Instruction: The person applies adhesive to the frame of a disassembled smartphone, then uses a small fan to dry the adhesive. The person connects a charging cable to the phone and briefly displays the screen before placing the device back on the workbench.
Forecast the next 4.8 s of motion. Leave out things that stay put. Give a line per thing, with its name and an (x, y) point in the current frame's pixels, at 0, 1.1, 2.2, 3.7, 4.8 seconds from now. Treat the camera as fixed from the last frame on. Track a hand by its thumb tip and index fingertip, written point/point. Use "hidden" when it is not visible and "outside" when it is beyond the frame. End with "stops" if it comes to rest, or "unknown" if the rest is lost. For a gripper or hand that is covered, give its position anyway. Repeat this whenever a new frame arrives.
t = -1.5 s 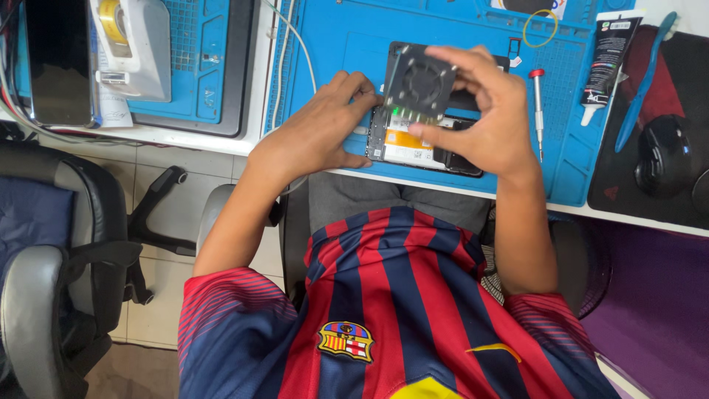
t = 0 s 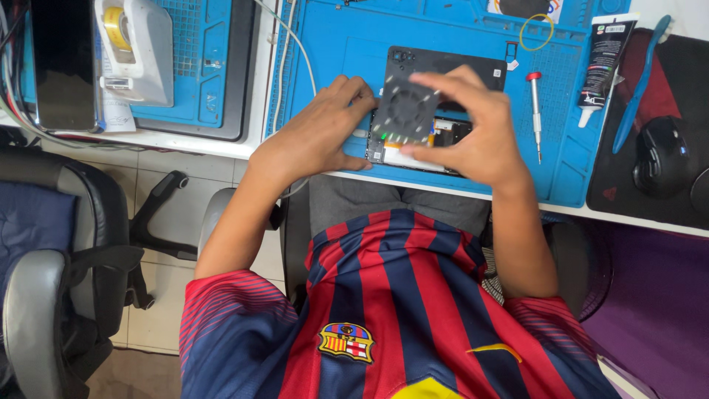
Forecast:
small black fan with green circuit board: (408, 110) (421, 142) (436, 86) (439, 78) (445, 91)
left hand: (364, 168)/(376, 105) (364, 167)/(380, 102) (372, 138)/(379, 106) (387, 108)/(377, 103) (421, 126)/(425, 53)
right hand: (404, 151)/(418, 78) (421, 181)/(427, 113) (423, 130)/(448, 55) (424, 127)/(454, 54) (435, 139)/(456, 63)

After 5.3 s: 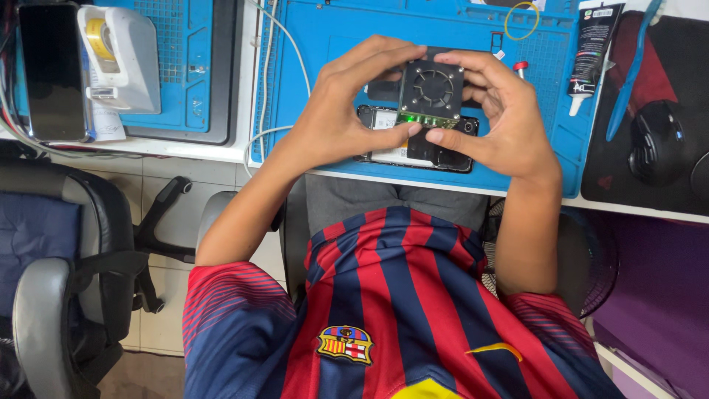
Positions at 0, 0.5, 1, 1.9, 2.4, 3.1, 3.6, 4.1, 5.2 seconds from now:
small black fan with green circuit board: (431, 91) (432, 95) (430, 94) (420, 98) (412, 99) (440, 93) (550, 102) (541, 103) (542, 113)
smartphone without back cover: (414, 142) (414, 142) (414, 142) (414, 142) (414, 142) (414, 142) (414, 142) (416, 137) (377, 61)
white charging cable: (304, 69) (304, 69) (304, 69) (304, 69) (304, 69) (304, 69) (304, 69) (304, 69) (285, 99)
left hand: (413, 128)/(422, 52) (416, 130)/(429, 53) (413, 130)/(425, 55) (405, 137)/(412, 57) (398, 138)/(404, 59) (375, 135)/(367, 44) (368, 164)/(377, 92) (392, 168)/(418, 105) (318, 97)/(411, 52)
right hand: (427, 137)/(440, 60) (429, 141)/(442, 63) (426, 139)/(437, 60) (420, 135)/(428, 63) (414, 133)/(420, 63) (442, 129)/(461, 64) (530, 127)/(575, 91) (519, 123)/(570, 95) (383, 191)/(388, 165)

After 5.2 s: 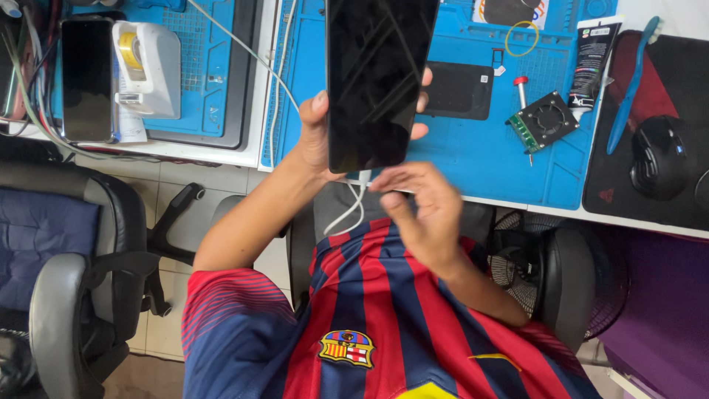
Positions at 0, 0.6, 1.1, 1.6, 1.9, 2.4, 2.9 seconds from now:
smartphone without back cover: (377, 69) (354, 69) (368, 87) (371, 82) (233, 48) (164, 82) (72, 136)
white charging cable: (295, 106) (293, 115) (289, 128) (289, 129) (329, 168) (271, 161) (220, 191)
left hand: (322, 101)/(411, 63) (308, 139)/(404, 42) (333, 143)/(412, 47) (328, 141)/(406, 50) (154, 65)/outside (53, 102)/(181, 28) outside/(102, 69)
right hand: (383, 192)/(389, 169) (363, 202)/(368, 191) (385, 188)/(403, 179) (381, 183)/(400, 174) (265, 197)/(271, 181) (133, 239)/(126, 226) (137, 355)/(97, 346)

